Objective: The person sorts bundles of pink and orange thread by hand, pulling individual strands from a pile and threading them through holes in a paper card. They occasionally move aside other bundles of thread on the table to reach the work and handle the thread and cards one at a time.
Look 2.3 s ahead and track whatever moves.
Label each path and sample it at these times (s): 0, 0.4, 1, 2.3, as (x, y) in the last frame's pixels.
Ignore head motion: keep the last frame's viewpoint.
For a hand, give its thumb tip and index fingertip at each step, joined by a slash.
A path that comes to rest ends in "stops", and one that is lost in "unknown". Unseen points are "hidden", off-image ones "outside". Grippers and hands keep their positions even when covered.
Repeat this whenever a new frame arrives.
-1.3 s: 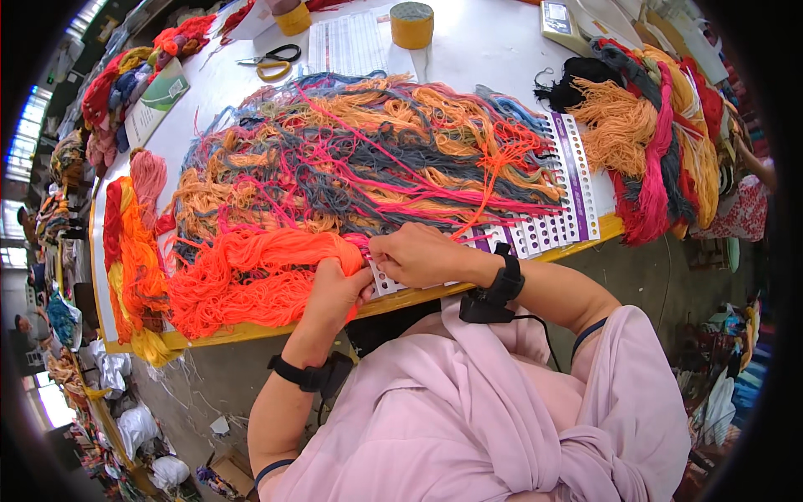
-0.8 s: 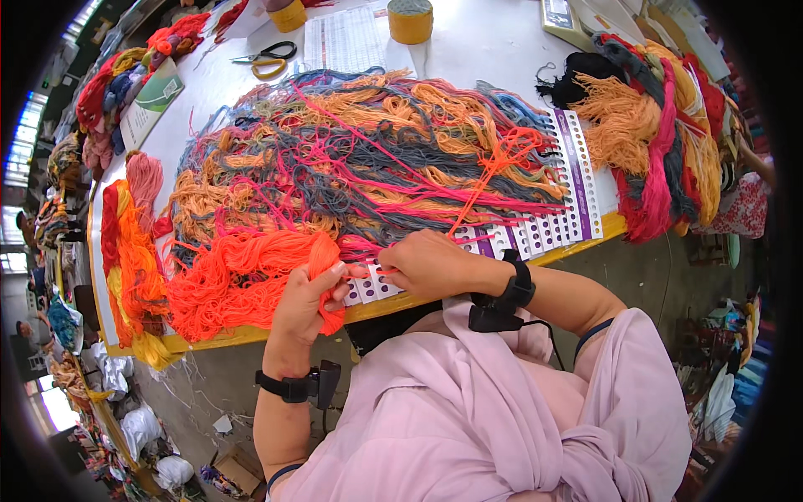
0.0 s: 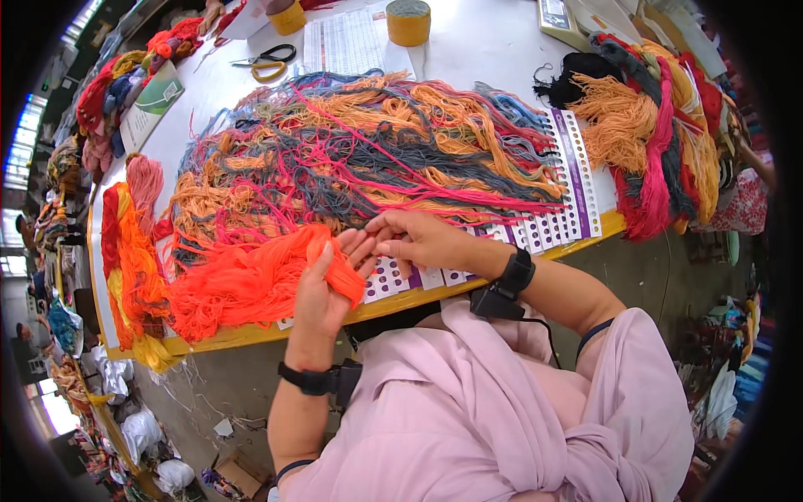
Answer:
small bunch of orange strands: hidden hidden (374, 241) (494, 192)
white and purple punched paper card: (386, 279) (386, 279) (386, 279) (405, 275)
left hand: (321, 240)/(352, 232) (317, 246)/(346, 229) (223, 269)/(242, 255) (394, 266)/(396, 269)
right hand: (383, 251)/(371, 243) (346, 266)/(349, 269) (434, 212)/(421, 229) (408, 260)/(411, 259)

